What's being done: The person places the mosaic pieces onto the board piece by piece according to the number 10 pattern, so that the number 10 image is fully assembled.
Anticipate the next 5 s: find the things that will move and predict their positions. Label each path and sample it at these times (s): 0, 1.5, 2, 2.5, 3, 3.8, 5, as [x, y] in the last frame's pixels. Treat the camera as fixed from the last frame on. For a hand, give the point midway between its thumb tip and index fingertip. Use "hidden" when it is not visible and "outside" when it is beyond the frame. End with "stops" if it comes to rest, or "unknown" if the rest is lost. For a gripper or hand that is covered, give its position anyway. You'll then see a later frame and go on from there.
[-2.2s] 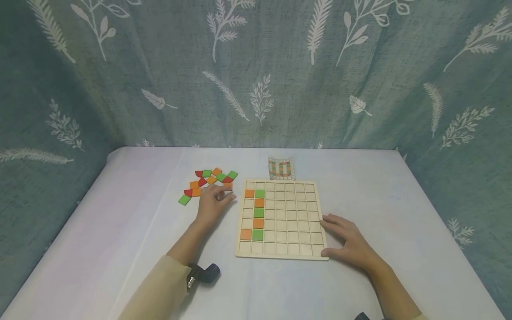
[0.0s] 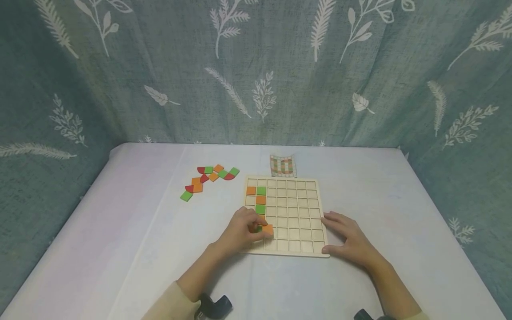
red quarter-circle tile: [230, 177] [230, 177] [230, 178] [233, 193] [233, 196] [255, 210] [281, 231]
left hand: [262, 232] [232, 184] [226, 176] [231, 190] [231, 196] [254, 213] [280, 233]

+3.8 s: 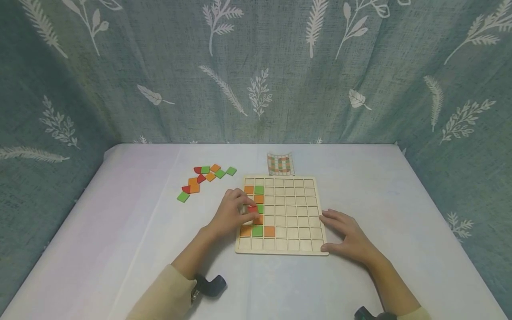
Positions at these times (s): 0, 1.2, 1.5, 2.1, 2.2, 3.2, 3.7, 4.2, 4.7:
red quarter-circle tile: [253, 210] [279, 230] stops
green square tile: [183, 196] [183, 196] [183, 196] [183, 196] [183, 196] [183, 197] [183, 197] [197, 203] [223, 206]
left hand: [252, 213] [278, 232] [280, 232] [277, 231] [275, 229] [200, 196] [177, 198] [190, 204] [216, 208]

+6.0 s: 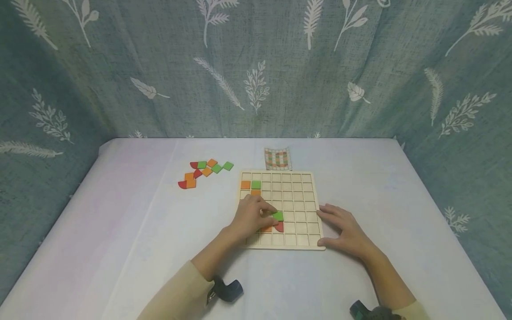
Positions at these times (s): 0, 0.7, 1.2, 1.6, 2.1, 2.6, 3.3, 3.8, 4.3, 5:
orange square tile: [191, 184] [191, 184] [191, 184] [191, 184] [191, 184] [192, 184] [217, 203] [243, 212] [275, 227] [286, 229]
left hand: [271, 217] [270, 214] [239, 199] [201, 185] [184, 184] [185, 185] [211, 203] [238, 214] [268, 228] [281, 229]

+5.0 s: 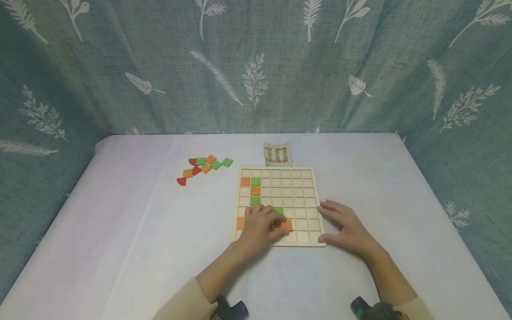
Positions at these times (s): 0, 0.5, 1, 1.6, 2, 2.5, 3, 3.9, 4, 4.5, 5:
red quarter-circle tile: [182, 181] [182, 181] [182, 181] [182, 181] [182, 181] [181, 182] [189, 185] [198, 188] [198, 188] [206, 190] [216, 192]
left hand: [281, 226] [285, 224] [280, 216] [233, 194] [195, 185] [173, 182] [179, 186] [188, 188] [190, 187] [198, 191] [210, 193]

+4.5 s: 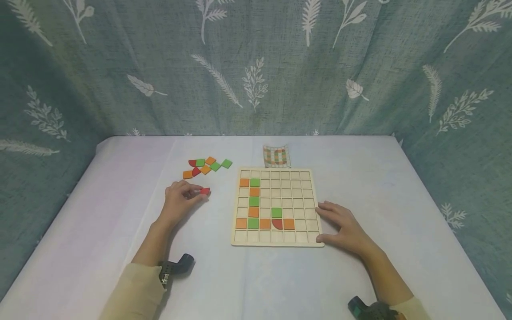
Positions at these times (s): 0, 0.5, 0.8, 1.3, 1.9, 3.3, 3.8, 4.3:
red quarter-circle tile: [206, 191] [215, 192] [226, 194] [248, 202] [284, 217] [300, 223] stops
left hand: [198, 192] [209, 193] [219, 196] [241, 204] [276, 220] [291, 222] [275, 209] [245, 190]

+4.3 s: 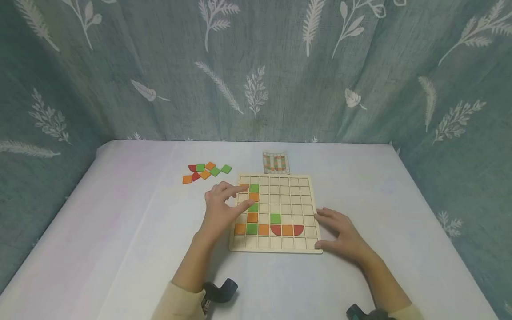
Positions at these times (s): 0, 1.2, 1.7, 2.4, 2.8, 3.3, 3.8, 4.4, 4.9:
orange square tile: [206, 175] [206, 175] [208, 187] [230, 194] [250, 199] [271, 207] stops
left hand: [245, 194] [200, 174] [204, 185] [225, 193] [247, 198] [268, 208] [272, 206] [256, 192] [227, 179]

